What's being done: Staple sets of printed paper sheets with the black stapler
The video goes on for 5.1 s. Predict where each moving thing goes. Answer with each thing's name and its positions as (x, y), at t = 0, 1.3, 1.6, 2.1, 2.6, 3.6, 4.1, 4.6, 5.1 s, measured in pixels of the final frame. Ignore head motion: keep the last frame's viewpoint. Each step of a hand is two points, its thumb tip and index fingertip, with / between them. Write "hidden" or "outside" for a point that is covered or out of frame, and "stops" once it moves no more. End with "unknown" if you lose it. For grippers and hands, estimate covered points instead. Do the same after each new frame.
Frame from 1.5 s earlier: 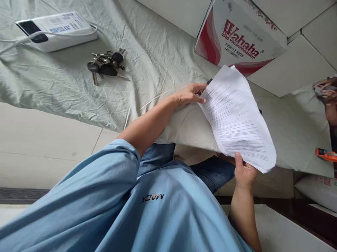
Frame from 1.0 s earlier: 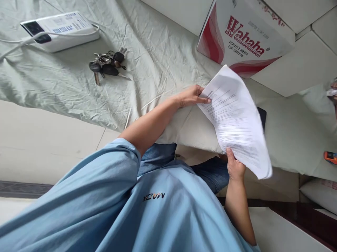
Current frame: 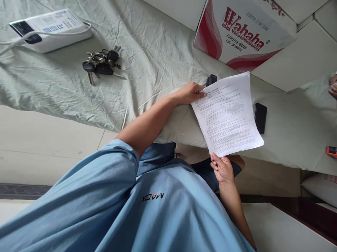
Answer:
stack of printed white paper sheets: (227, 115) (215, 129) (215, 132) (212, 133) (214, 135) (215, 134) (215, 133) stops
left hand: (205, 97)/(198, 98) (207, 103)/(194, 101) (206, 104)/(195, 104) (207, 107)/(195, 105) (207, 108)/(198, 109) (199, 100)/(202, 101) (198, 98)/(202, 95) (206, 95)/(211, 89) (204, 96)/(212, 92)
right hand: (211, 153)/(210, 154) (233, 156)/(231, 158) (241, 156)/(235, 163) (249, 149)/(243, 150) (238, 109)/(237, 118) (233, 112)/(235, 115) (231, 110)/(234, 113) (234, 110)/(236, 115) (236, 109)/(237, 116)

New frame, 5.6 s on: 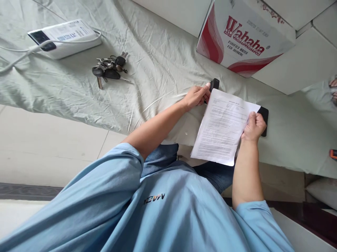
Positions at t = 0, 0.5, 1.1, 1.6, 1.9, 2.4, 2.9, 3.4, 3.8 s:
stack of printed white paper sheets: (222, 127) (218, 122) (218, 123) (219, 123) (218, 124) stops
left hand: (216, 82)/(209, 100) (217, 94)/(203, 99) (217, 94)/(201, 99) (216, 90)/(201, 99) (215, 90)/(202, 99) (217, 90)/(200, 99) (217, 90)/(199, 97) (218, 91)/(200, 98) (219, 93)/(200, 100)
right hand: (254, 110)/(249, 121) (244, 112)/(243, 111) (247, 114)/(247, 112) (248, 114)/(247, 117) (248, 114)/(247, 116) (247, 114)/(246, 117) (247, 114)/(247, 116) (248, 114)/(249, 117) (250, 113)/(249, 117)

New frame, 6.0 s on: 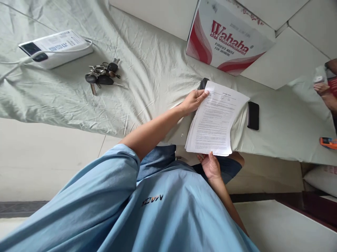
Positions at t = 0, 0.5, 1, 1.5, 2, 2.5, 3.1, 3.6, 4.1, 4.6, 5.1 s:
stack of printed white paper sheets: (215, 119) (229, 119) (224, 119) (231, 104) (225, 101) (222, 117) (214, 137) (212, 132) stops
left hand: (212, 89)/(209, 101) (203, 105)/(203, 109) (194, 112)/(193, 105) (195, 106)/(191, 107) (193, 101)/(188, 106) (195, 106)/(190, 110) (202, 117)/(198, 118) (191, 100)/(193, 104) (193, 98)/(195, 101) (202, 89)/(207, 86) (205, 96)/(208, 89)
right hand: (211, 151)/(206, 147) (225, 148)/(224, 143) (229, 138)/(234, 129) (225, 129)/(230, 122) (222, 129)/(223, 128) (218, 152)/(216, 153) (231, 118)/(230, 120) (223, 112)/(227, 117) (224, 111)/(227, 115) stops

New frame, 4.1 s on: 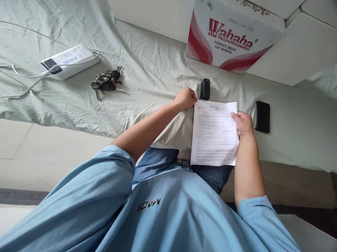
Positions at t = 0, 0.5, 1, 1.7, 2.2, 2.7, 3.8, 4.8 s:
stack of printed white paper sheets: (215, 133) (216, 133) (216, 133) (213, 145) (214, 133) (215, 137) stops
left hand: (194, 100)/(196, 103) (202, 91)/(208, 87) (207, 98)/(210, 90) unknown
right hand: (228, 113)/(231, 117) (230, 112)/(233, 118) (231, 113)/(233, 118) (232, 127)/(231, 126) (238, 123)/(234, 122) (238, 124)/(238, 121) (242, 121)/(242, 123) (249, 122)/(247, 126)

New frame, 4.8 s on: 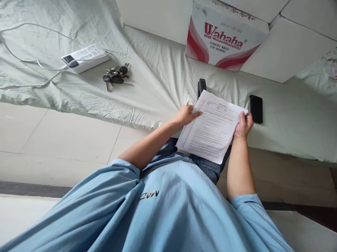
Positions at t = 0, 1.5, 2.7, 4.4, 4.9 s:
stack of printed white paper sheets: (212, 127) (210, 125) (227, 116) (229, 102) (214, 117)
left hand: (202, 113)/(200, 115) (205, 110)/(198, 113) (205, 97)/(203, 101) (189, 100)/(185, 97) (192, 106)/(184, 110)
right hand: (242, 112)/(241, 117) (237, 113)/(239, 118) (215, 156)/(213, 144) (231, 120)/(237, 114) (239, 129)/(239, 127)

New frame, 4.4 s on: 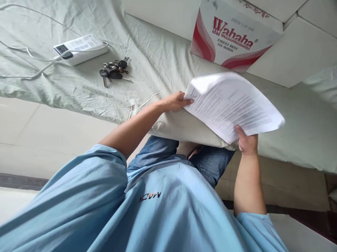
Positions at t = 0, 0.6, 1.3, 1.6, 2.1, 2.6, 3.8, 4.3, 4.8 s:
stack of printed white paper sheets: (233, 106) (217, 120) (212, 132) (219, 132) (213, 133) (211, 129) (212, 129) (211, 133) (212, 127)
left hand: (191, 101)/(187, 97) (195, 108)/(185, 112) (199, 112)/(189, 115) (210, 112)/(202, 118) (194, 102)/(196, 103) (191, 99)/(195, 100) (201, 102)/(205, 98) (200, 95)/(202, 90) unknown
right hand: (234, 126)/(240, 119) (241, 134)/(241, 132) (244, 141)/(240, 152) (248, 125)/(250, 121) (222, 107)/(224, 108) (228, 106)/(230, 114) (231, 105)/(231, 111) (231, 108)/(229, 112) (233, 104)/(232, 106)

